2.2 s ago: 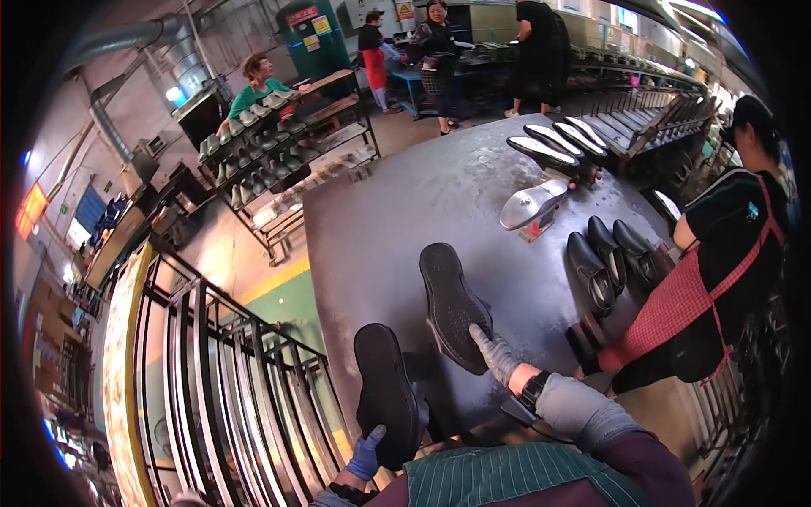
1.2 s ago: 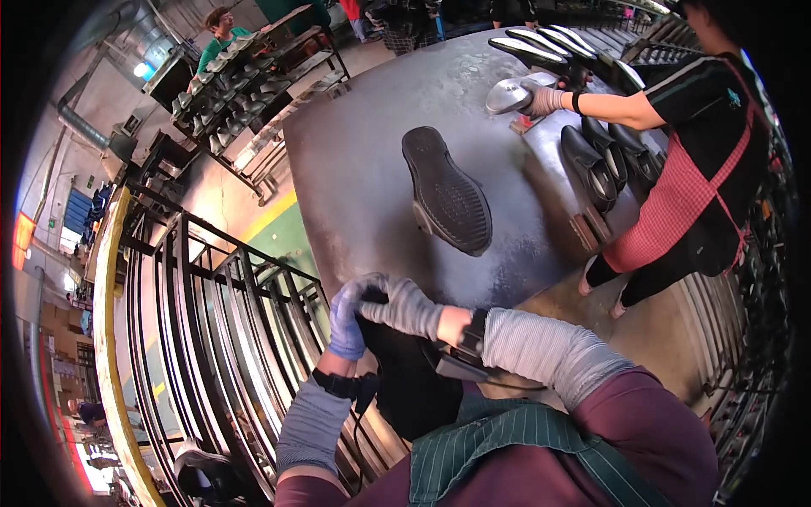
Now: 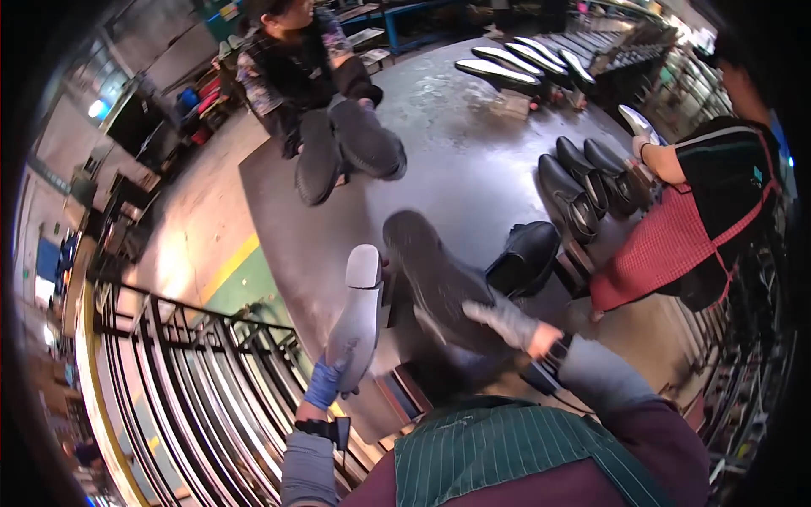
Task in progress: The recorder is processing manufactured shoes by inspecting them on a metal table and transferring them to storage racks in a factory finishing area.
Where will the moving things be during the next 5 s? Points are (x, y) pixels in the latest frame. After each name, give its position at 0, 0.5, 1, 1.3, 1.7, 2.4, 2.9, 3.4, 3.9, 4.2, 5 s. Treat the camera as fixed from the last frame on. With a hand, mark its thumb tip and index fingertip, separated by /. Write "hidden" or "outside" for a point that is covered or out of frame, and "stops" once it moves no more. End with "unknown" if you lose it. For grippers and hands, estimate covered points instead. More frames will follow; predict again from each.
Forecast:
black leather shoe: (444, 285) (457, 346) (397, 347) (375, 393) (385, 408) (411, 426) (426, 429) (517, 453) (425, 285) stops
silver metal shoe last: (355, 317) (449, 166) (484, 140) (484, 140) (484, 140) (484, 140) (484, 140) (484, 140) hidden hidden hidden
left hand: (348, 355)/(352, 342) (397, 191)/(418, 195) (322, 320)/(333, 309) (323, 326)/(334, 324) (342, 352)/(351, 341) (417, 454)/(402, 432) (448, 478)/(411, 456) (551, 464)/(529, 466) (381, 415)/(379, 389) (363, 383)/(373, 376) (375, 372)/(385, 369)
right hand: (468, 307)/(464, 283) (505, 365)/(506, 344) (445, 358)/(461, 351) (414, 444)/(406, 425) (344, 356)/(343, 333) (358, 393)/(349, 391) (358, 411)/(346, 389) (527, 331)/(518, 348) (432, 342)/(428, 357) (345, 363)/(346, 354) (347, 369)/(330, 366)

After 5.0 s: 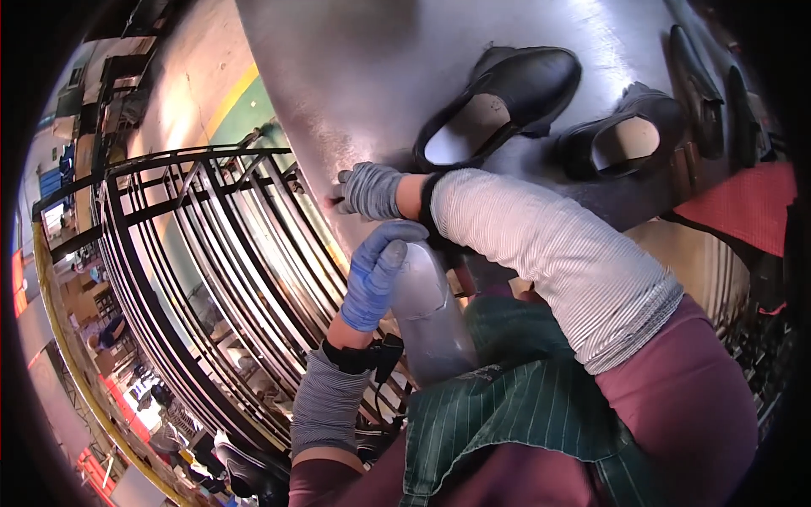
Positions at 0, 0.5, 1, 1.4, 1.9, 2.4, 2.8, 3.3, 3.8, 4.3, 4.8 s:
black leather shoe: (621, 137) (621, 137) (621, 137) (621, 137) (621, 137) (621, 137) (608, 157) (342, 379) hidden hidden hidden
black leather shoe: (501, 104) (501, 104) (501, 104) (501, 104) (555, 126) (580, 136) (551, 134) (357, 358) hidden hidden hidden
silver metal shoe last: (428, 311) (419, 314) (421, 312) (422, 307) (383, 212) outside outside stops
black leather shoe: outside outside outside outside outside outside outside outside outside outside (345, 52)
left hand: (402, 245)/(417, 235) (387, 254)/(405, 238) (391, 256)/(403, 239) (389, 276)/(386, 239) (381, 282)/(382, 239) (563, 2)/outside (598, 223)/(563, 177) (390, 365)/(369, 364) (296, 371)/(282, 380) outside (339, 118)/(357, 113)
right hand: (361, 216)/(338, 213) (390, 200)/(357, 169) (396, 196)/(373, 171) (407, 232)/(400, 213) (555, 225)/(569, 196) (600, 222)/(617, 185) (597, 243)/(610, 197) (596, 192)/(583, 157) (569, 163)/(562, 121) outside (533, 44)/(514, 56)

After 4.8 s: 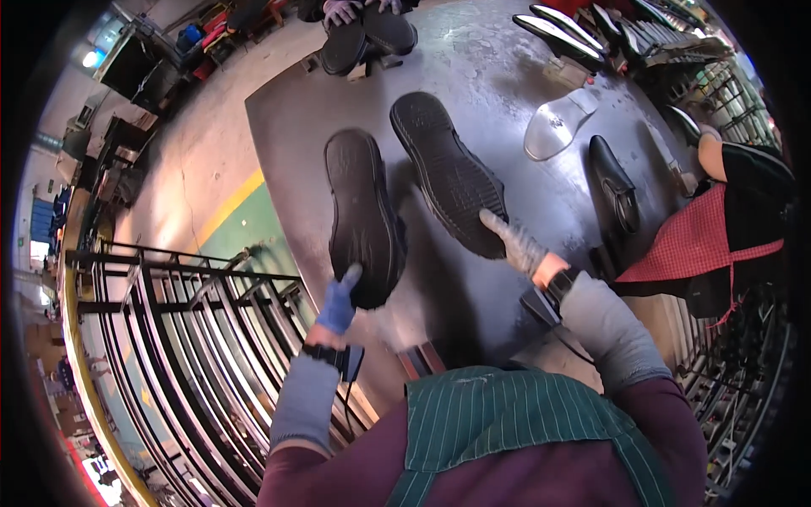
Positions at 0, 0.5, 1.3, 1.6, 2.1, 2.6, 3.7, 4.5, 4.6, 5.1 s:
black leather shoe: (362, 218) (404, 366) (430, 405) (469, 451) (545, 438) (554, 242) stops
black leather shoe: (450, 175) (472, 263) (480, 258) (480, 258) (480, 258) (477, 253) (481, 311) (411, 393) (426, 398) (438, 428)
silver metal shoe last: hidden hidden hidden (420, 381) (420, 381) (413, 353) (550, 104) stops
left hand: (356, 267)/(365, 261) (412, 412)/(409, 392) (372, 327)/(380, 310) (435, 414)/(433, 392) (466, 471)/(439, 448) (412, 375)/(401, 356) (402, 286)/(407, 267) (356, 320)/(356, 305) (379, 336)/(373, 322) (409, 391)/(387, 358)
right hand: (485, 212)/(473, 217) (506, 303)/(495, 311) (373, 344)/(366, 318) (427, 419)/(420, 390) (534, 458)/(539, 434) (505, 283)/(508, 252) (531, 310)/(529, 299) (397, 356)/(400, 318) (363, 335)/(358, 312) (380, 368)/(372, 358)

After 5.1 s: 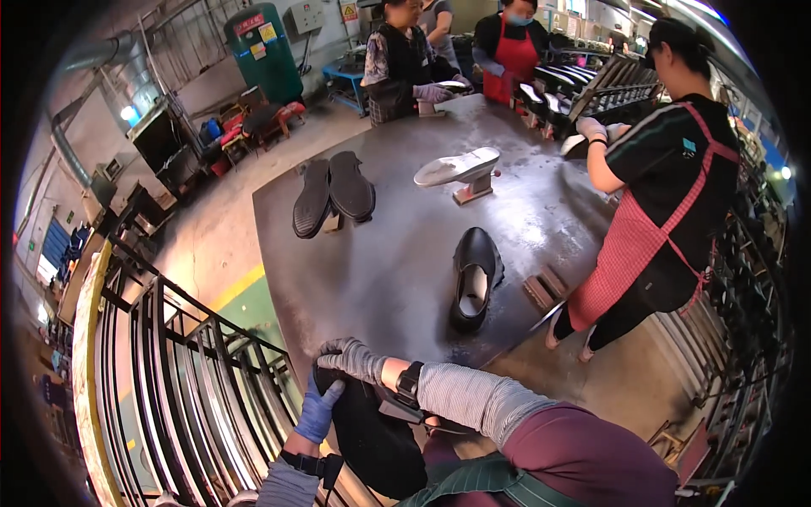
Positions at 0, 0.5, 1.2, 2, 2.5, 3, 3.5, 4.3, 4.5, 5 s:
black leather shoe: (474, 279) (474, 279) (474, 279) (474, 279) (473, 326) outside hidden hidden hidden hidden
black leather shoe: (374, 433) (430, 481) (440, 287) (446, 287) (425, 313) outside hidden hidden hidden hidden
silver metal shoe last: hidden (364, 425) (344, 393) (442, 198) (471, 177) stops
black leather shoe: (310, 198) (310, 198) (310, 198) (310, 198) (310, 198) (310, 198) (315, 198) (322, 199) (324, 212) (339, 333)
black leather shoe: (351, 185) (351, 185) (351, 185) (351, 185) (351, 185) (351, 185) (352, 184) (353, 183) (354, 189) (384, 266)
left hand: (343, 384)/(330, 360) (439, 493)/(390, 465) (360, 424)/(354, 414) (425, 242)/(423, 238) (452, 345)/(447, 333) outside outside (316, 205)/(328, 213) (317, 231)/(327, 234) (336, 364)/(348, 365)
right hand: (321, 363)/(317, 358) (407, 443)/(393, 437) (443, 325)/(451, 317) (454, 344)/(459, 333) (496, 365)/(492, 345) (457, 380)/(433, 368) (477, 373)/(462, 355) (370, 196)/(377, 209) (367, 204)/(370, 216) (418, 287)/(421, 289)

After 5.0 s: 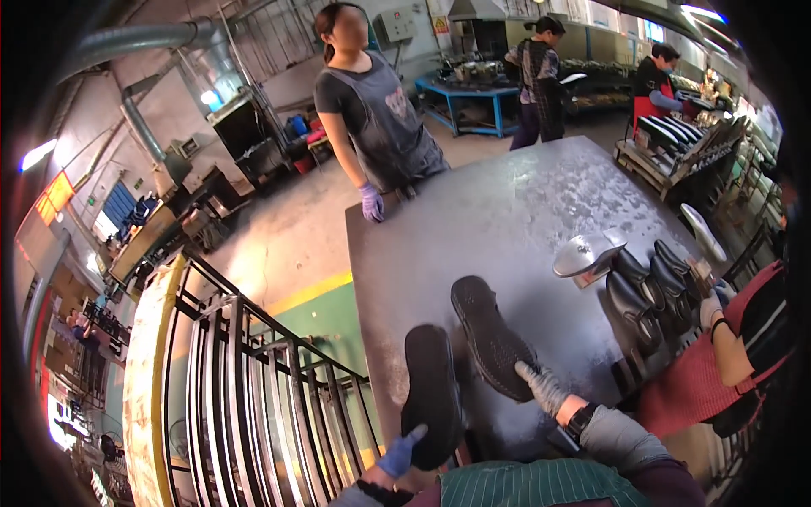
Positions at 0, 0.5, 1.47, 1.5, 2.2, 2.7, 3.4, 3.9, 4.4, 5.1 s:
black leather shoe: (431, 395) (442, 461) outside outside (560, 365) (571, 362) stops
black leather shoe: (492, 338) (489, 342) (489, 342) (489, 342) (489, 342) (505, 375) (527, 408) (427, 442) (451, 473) outside
silver metal shoe last: hidden hidden (452, 458) (452, 458) (446, 474) (440, 390) (505, 276) stops
left hand: (424, 427)/(432, 425) (434, 469)/(436, 461) (477, 499)/(468, 470) outside/(475, 480) (453, 505)/(433, 490) (434, 422)/(424, 405) (483, 379)/(486, 365) (407, 369)/(409, 367) (436, 410)/(427, 393) outside
right hand: (520, 364)/(518, 360) (483, 434)/(480, 420) (459, 480)/(450, 474) (469, 486)/(458, 482) (546, 410)/(550, 394) (521, 407)/(523, 385) (560, 416)/(559, 403) (439, 484)/(436, 468) (427, 410)/(419, 414) (494, 493)/(480, 496)

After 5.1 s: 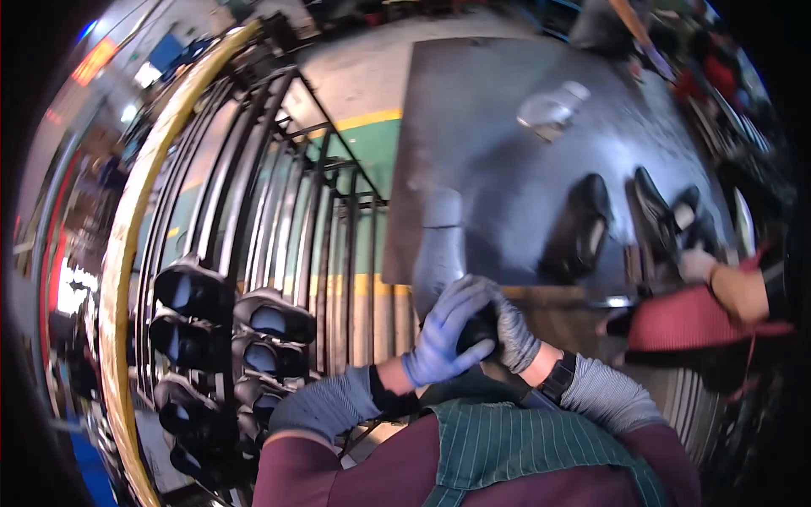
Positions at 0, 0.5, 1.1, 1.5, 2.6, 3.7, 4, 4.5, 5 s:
black leather shoe: (580, 228) (580, 228) (580, 228) (593, 243) (321, 341) hidden hidden hidden hidden
black leather shoe: (476, 327) (567, 206) (575, 187) (564, 209) (337, 317) hidden hidden hidden hidden
silver metal shoe last: (440, 247) (438, 263) (492, 126) (510, 103) (510, 103) (458, 134) (457, 127) (444, 189) (446, 204)
left hand: (493, 341)/(487, 295) (440, 311)/(418, 295) (479, 137)/(463, 120) (575, 266)/(565, 243) (340, 325)/(326, 330) (411, 148)/(382, 119) (457, 145)/(465, 156) (435, 214)/(451, 225) (463, 277)/(430, 216)
right hand: (487, 288)/(470, 289) (552, 275)/(565, 269) (558, 266)/(564, 260) (575, 295)/(594, 275) (562, 259)/(559, 240) (606, 333)/(617, 321) (594, 337)/(601, 325) (585, 341)/(590, 327) (427, 301)/(424, 309)

